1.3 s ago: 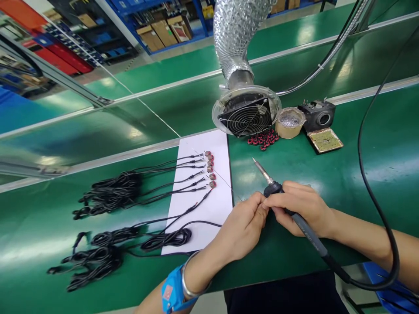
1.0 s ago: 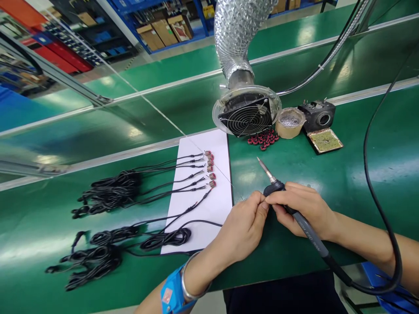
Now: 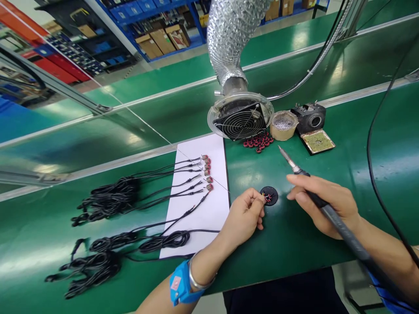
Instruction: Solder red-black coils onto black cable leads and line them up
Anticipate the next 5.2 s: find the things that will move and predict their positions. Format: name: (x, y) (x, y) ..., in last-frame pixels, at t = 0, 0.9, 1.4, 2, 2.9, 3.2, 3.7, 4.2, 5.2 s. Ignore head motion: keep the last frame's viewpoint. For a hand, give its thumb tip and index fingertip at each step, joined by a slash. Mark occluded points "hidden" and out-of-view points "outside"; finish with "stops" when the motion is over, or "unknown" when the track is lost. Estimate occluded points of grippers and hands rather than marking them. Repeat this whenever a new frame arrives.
soldering iron: (322, 204) (328, 210) (331, 211) (330, 204) (287, 199) (295, 196) (298, 193) (297, 197) (295, 201)
bundled black cable: (166, 242) (170, 238) (171, 237) (165, 241) (163, 244) stops
red-black coil: (268, 197) (269, 197) (269, 196) (268, 197) (270, 198) (272, 198) (285, 206) (285, 202) (286, 206)
thin silver solder wire: (169, 142) (172, 146) (175, 149) (166, 140) (156, 128) (156, 124) (158, 122) (162, 124) (166, 126)
left hand: (267, 197)/(262, 206) (268, 196)/(266, 205) (269, 197)/(266, 207) (266, 198)/(266, 211) (266, 214)/(266, 200) (264, 214)/(265, 204) (263, 214)/(267, 212) (267, 218)/(273, 216) (268, 219)/(273, 216)
right hand: (297, 195)/(286, 182) (310, 208)/(300, 203) (313, 209)/(302, 202) (309, 197)/(302, 187) (274, 201)/(266, 195) (277, 200)/(272, 190) (285, 213)/(276, 187) (281, 207)/(273, 198) (281, 214)/(267, 198)

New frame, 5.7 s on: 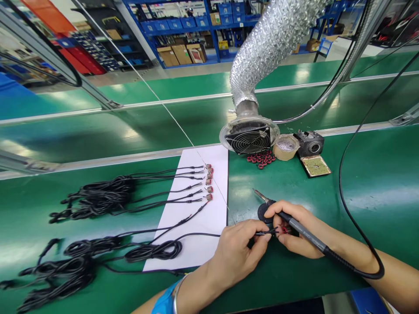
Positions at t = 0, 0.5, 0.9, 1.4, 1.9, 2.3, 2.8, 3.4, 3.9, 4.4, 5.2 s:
soldering iron: (292, 222) (295, 222) (298, 220) (301, 223) (301, 215) (300, 208) (206, 223) (203, 215) (210, 211) (216, 214) (319, 196)
bundled black cable: (155, 251) (153, 254) (152, 252) (152, 252) (132, 261) (153, 260) (14, 257) (67, 230) (95, 229) (67, 233) (101, 228)
red-black coil: (284, 229) (284, 224) (285, 224) hidden hidden hidden hidden hidden hidden (194, 210) hidden
thin silver solder wire: (185, 133) (185, 130) (181, 131) (181, 129) (180, 124) (104, 154) (1, 151) (74, 146) (96, 143) (108, 143) (202, 123)
left hand: (265, 235)/(268, 233) (265, 234)/(268, 236) (267, 234)/(269, 232) (266, 234)/(269, 232) (216, 239)/(223, 226) (161, 256)/(167, 243) (8, 265)/(32, 244) (78, 227)/(94, 215) (97, 228)/(113, 214) (125, 220)/(138, 215) (250, 167)/(246, 158)
right hand: (283, 239)/(266, 219) (274, 230)/(267, 213) (278, 231)/(272, 213) (282, 230)/(276, 219) (285, 225)/(282, 216) (283, 218)/(280, 206) (191, 219)/(181, 217) (194, 205)/(183, 207) (204, 202)/(195, 203) (208, 208)/(196, 207) (301, 185)/(299, 186)

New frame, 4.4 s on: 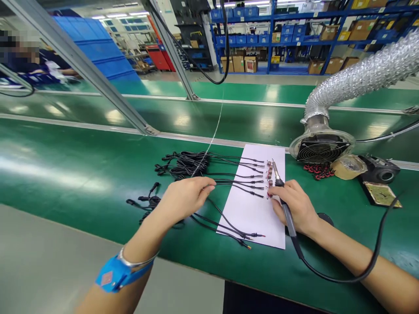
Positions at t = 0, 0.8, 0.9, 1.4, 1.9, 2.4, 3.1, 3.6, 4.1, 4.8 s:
soldering iron: (285, 206) (401, 223) (403, 225) (398, 224) (396, 225) (396, 227) (398, 227) (372, 233) (358, 236) (358, 231)
red-black coil: (269, 195) hidden hidden hidden hidden hidden (278, 194) stops
red-black coil: hidden hidden hidden hidden (304, 185) (300, 180) (304, 181) (339, 220) (327, 225) (325, 224)
thin silver solder wire: (217, 127) (273, 127) (277, 125) (274, 127) (280, 125) (279, 125) (276, 125) (292, 125) (278, 131) (269, 135)
left hand: (212, 185)/(214, 185) (302, 176)/(298, 166) (303, 177)/(300, 167) (309, 185)/(308, 172) (304, 195)/(302, 184) (296, 180)/(304, 176) (309, 184)/(303, 181) (346, 224)/(338, 218) (321, 225)/(326, 223) (316, 226)/(318, 221)
right hand: (277, 198)/(268, 194) (375, 207)/(379, 207) (375, 209)/(380, 208) (372, 210)/(375, 209) (373, 211)/(372, 209) (371, 212)/(372, 210) (374, 212)/(373, 210) (344, 227)/(349, 218) (335, 227)/(336, 221) (339, 228)/(339, 221)

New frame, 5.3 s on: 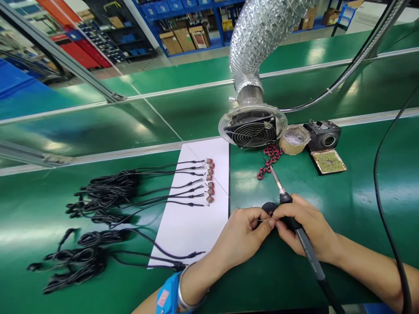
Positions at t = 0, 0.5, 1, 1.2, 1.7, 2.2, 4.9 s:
soldering iron: (297, 227) (300, 217) (282, 227) (295, 219) (284, 215) (284, 223) hidden
thin silver solder wire: (175, 133) (181, 131) (175, 130) (179, 132) (184, 133) (190, 130) (178, 135)
left hand: (275, 220)/(269, 234) (263, 211)/(263, 224) (264, 215)/(262, 224) (264, 215)/(264, 223) (261, 216)/(260, 224) (259, 215)/(262, 219) (208, 238)/(211, 233)
right hand: (281, 218)/(276, 220) (282, 209)/(278, 209) (274, 217)/(263, 216) (284, 215)/(270, 208) (284, 221)/(265, 210) (277, 214)/(259, 212) unknown

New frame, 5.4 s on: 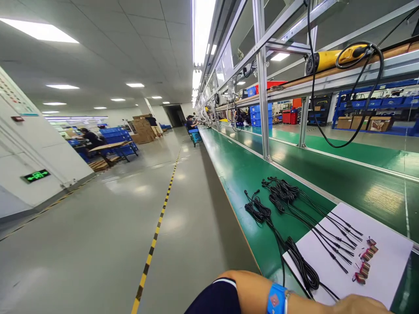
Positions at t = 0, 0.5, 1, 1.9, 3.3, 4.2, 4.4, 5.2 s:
bundled black cable: (304, 269) (360, 277) (358, 283) (370, 282) (370, 287) (365, 291) stops
thin silver solder wire: (394, 201) (392, 188) (386, 191) (394, 194) (381, 187) (382, 192) (385, 192) (388, 194)

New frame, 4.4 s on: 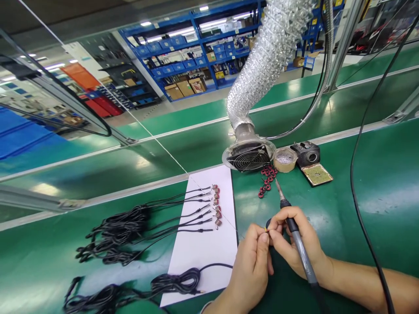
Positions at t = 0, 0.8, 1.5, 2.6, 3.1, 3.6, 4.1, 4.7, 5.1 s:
soldering iron: (293, 229) (291, 233) (294, 236) (291, 236) (290, 235) (290, 231) (330, 236) (327, 233) (328, 238)
bundled black cable: (176, 283) (176, 282) (169, 280) (170, 278) (170, 277) (172, 278) (174, 276) stops
thin silver solder wire: (170, 154) (173, 155) (185, 155) (180, 161) (181, 161) (183, 162) (187, 167) (190, 169) (191, 172)
left hand: (266, 232)/(268, 246) (266, 229)/(269, 239) (272, 233)/(269, 243) (273, 233)/(267, 247) (273, 235)/(265, 249) (266, 230)/(266, 236) stops
right hand: (271, 231)/(277, 223) (273, 236)/(276, 227) (279, 233)/(274, 232) (274, 229)/(267, 232) (275, 231)/(268, 234) (277, 224)/(266, 221) (308, 232)/(300, 226) (305, 230)/(300, 230) (305, 235)/(297, 231)

